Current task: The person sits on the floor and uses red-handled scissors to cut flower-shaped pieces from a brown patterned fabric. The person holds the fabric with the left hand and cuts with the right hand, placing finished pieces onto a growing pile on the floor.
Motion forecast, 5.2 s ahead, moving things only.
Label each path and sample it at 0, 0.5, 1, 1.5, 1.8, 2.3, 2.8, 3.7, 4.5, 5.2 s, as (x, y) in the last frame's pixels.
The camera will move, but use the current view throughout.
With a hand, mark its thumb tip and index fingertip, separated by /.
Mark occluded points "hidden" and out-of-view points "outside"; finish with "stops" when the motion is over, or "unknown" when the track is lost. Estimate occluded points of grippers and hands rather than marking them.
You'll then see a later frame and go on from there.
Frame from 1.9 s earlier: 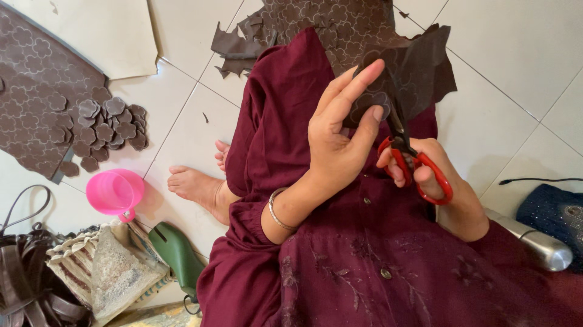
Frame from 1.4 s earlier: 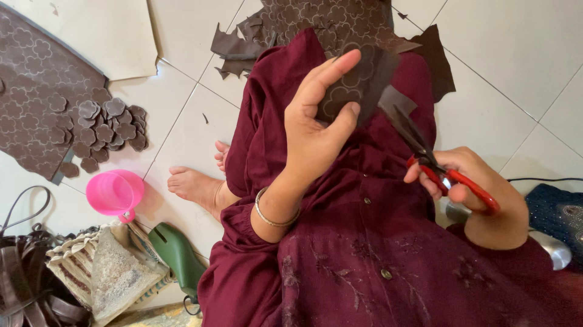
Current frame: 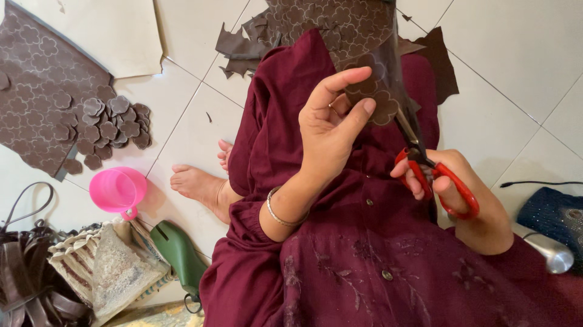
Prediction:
red-handled scissors: (419, 156) (415, 161) (412, 164) (408, 165) (406, 165) (406, 164) (406, 161) (400, 155) (393, 148) (388, 141)
brown flower-patterned fabric piece: (384, 89) (395, 99) (398, 102) (398, 102) (398, 103) (399, 103) (402, 105) (401, 104) (395, 105) (390, 105)
left hand: (371, 104)/(365, 74) (384, 125)/(381, 77) (392, 130)/(384, 71) (391, 131)/(378, 76) (389, 131)/(379, 77) (385, 131)/(346, 58) (382, 133)/(325, 49) (380, 132)/(339, 47) (370, 128)/(343, 48) (356, 124)/(341, 61)
right hand: (449, 183)/(399, 175) (442, 190)/(394, 175) (448, 191)/(390, 178) (436, 191)/(391, 182) (429, 192)/(390, 182) (430, 194)/(390, 181) (428, 191)/(395, 186) (435, 178)/(394, 185) (431, 157)/(387, 177) (417, 142)/(382, 171)

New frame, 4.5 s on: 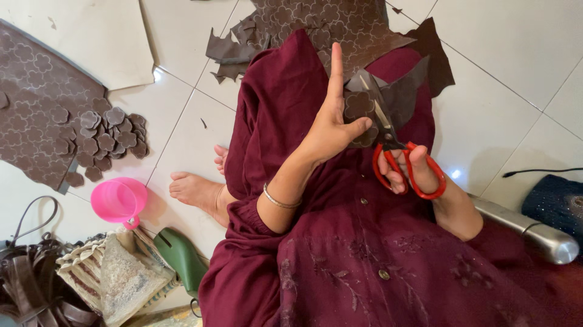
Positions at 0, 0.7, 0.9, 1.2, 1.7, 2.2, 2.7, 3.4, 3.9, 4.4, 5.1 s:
red-handled scissors: (392, 143) (386, 135) (409, 123) (432, 115) (481, 100) (470, 100) (399, 139) (403, 143) (409, 146) stops
brown flower-patterned fabric piece: (390, 100) (386, 99) (384, 100) (390, 97) (411, 87) (409, 83) (366, 53) (379, 66) (382, 67) (384, 68) (395, 75)
left hand: (366, 125)/(334, 45) (353, 120)/(334, 58) (368, 111)/(354, 72) (372, 100)/(371, 83) (369, 91)/(365, 83) (381, 118)/(387, 98) (369, 97)/(365, 88) (383, 116)/(380, 109) (379, 116)/(375, 106) (377, 117)/(360, 92) (378, 124)/(363, 73)
right hand: (429, 150)/(388, 172) (415, 136)/(382, 166) (441, 123)/(398, 153) (458, 122)/(412, 145) (460, 118)/(441, 107) (427, 118)/(422, 115) (409, 176)/(374, 145) (417, 182)/(380, 150) (425, 178)/(395, 159) (436, 178)/(403, 164) (447, 177)/(404, 167)

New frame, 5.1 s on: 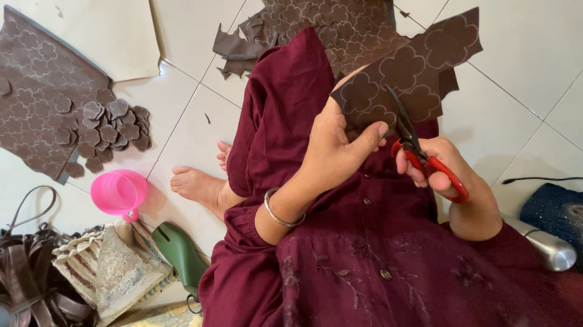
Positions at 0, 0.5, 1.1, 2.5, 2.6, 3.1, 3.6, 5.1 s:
red-handled scissors: (413, 148) (412, 149) (411, 149) (405, 150) (403, 149) (396, 140) (392, 132) (407, 137)
brown flower-patterned fabric piece: (401, 77) (402, 81) (404, 90) (390, 103) (390, 105) (384, 98) (379, 101) (376, 79)
left hand: (382, 126)/(369, 74) (385, 128)/(380, 69) (387, 137)/(382, 62) (381, 144)/(388, 91) (379, 142)/(389, 93) (374, 131)/(379, 109) (375, 116)/(374, 108) (355, 87)/(351, 75)
right hand: (449, 181)/(405, 170) (446, 179)/(403, 172) (458, 177)/(404, 179) (448, 176)/(392, 177) (445, 171)/(396, 177) (431, 153)/(394, 174) (431, 141)/(379, 164) (414, 166)/(383, 146)

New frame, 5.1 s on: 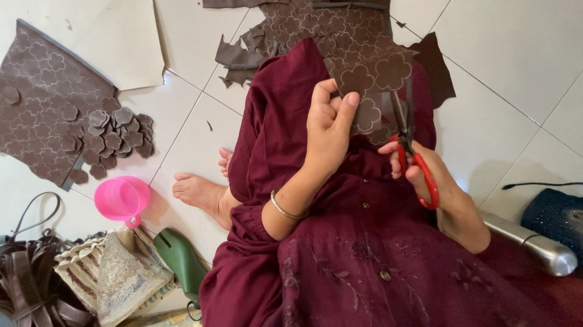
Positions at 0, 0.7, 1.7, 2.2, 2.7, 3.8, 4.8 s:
red-handled scissors: (405, 143) (402, 144) (428, 133) (406, 144) (401, 150) (404, 154) (412, 152)
brown flower-patterned fabric piece: (373, 86) (387, 109) (365, 95) (361, 94) (375, 104) stops
left hand: (354, 94)/(349, 83) (358, 106)/(374, 101) (353, 104)/(358, 103) (364, 109)/(359, 106) (382, 124)/(373, 115) (381, 127)/(371, 116) (375, 123)/(368, 105)
right hand: (413, 171)/(383, 152) (413, 176)/(377, 152) (434, 168)/(403, 137) (421, 182)/(375, 146) (413, 190)/(380, 155) (420, 187)/(391, 168) (430, 185)/(411, 172)

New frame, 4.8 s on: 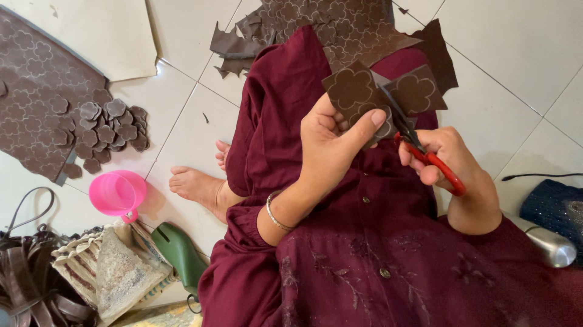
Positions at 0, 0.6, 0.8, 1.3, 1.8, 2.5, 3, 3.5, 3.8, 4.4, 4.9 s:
red-handled scissors: (413, 144) (410, 142) (403, 142) (399, 143) (398, 137) (459, 105) (418, 118) (396, 139) (396, 138) (398, 142) (403, 141)
brown flower-patterned fabric piece: (378, 96) (376, 98) (371, 98) (369, 98) (364, 93) (385, 127) (383, 83) (391, 88) (388, 90) stops
left hand: (376, 115)/(369, 96) (383, 117)/(364, 80) (380, 115)/(359, 77) (379, 113)/(360, 82) (370, 106)/(356, 80) (373, 139)/(388, 119) (369, 102)/(365, 84) (381, 111)/(377, 91) (379, 109)/(373, 92) (380, 111)/(373, 88) (377, 115)/(372, 90)
right hand: (431, 178)/(411, 164) (435, 179)/(402, 164) (432, 176)/(397, 167) (428, 171)/(396, 172) (434, 164)/(377, 156) (423, 124)/(418, 124) (419, 161)/(384, 118) (408, 180)/(372, 144) (417, 181)/(373, 144) (417, 180)/(377, 151) (417, 175)/(385, 152)

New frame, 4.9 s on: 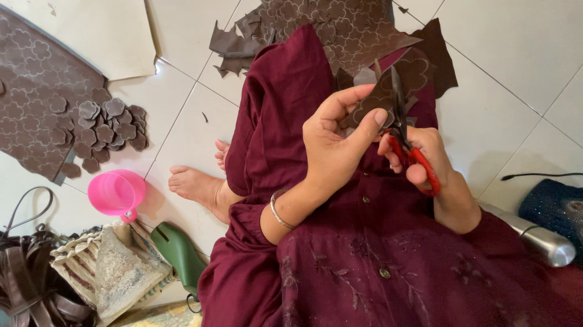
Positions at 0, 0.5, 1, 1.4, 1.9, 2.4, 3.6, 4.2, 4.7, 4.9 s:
red-handled scissors: (403, 141) (410, 137) (409, 136) (408, 139) (405, 141) (404, 141) (398, 143) (437, 105) (438, 105) (411, 125)
brown flower-patterned fabric piece: (386, 94) (388, 96) (380, 98) (369, 106) (365, 106) (366, 106) (364, 105) (372, 117) (384, 114) (380, 107)
left hand: (377, 115)/(372, 89) (379, 116)/(371, 88) (373, 108)/(361, 81) (373, 111)/(351, 76) (378, 111)/(349, 70) (377, 113)/(352, 62) (376, 108)/(354, 71) (384, 127)/(385, 88) (386, 113)/(383, 103) (385, 116)/(381, 105)
right hand: (417, 175)/(385, 152) (432, 171)/(402, 155) (435, 173)/(402, 157) (432, 174)/(402, 159) (434, 177)/(400, 160) (434, 172)/(398, 164) (426, 170)/(394, 168) (411, 133)/(396, 112) (415, 138)/(394, 119) (425, 173)/(386, 131)

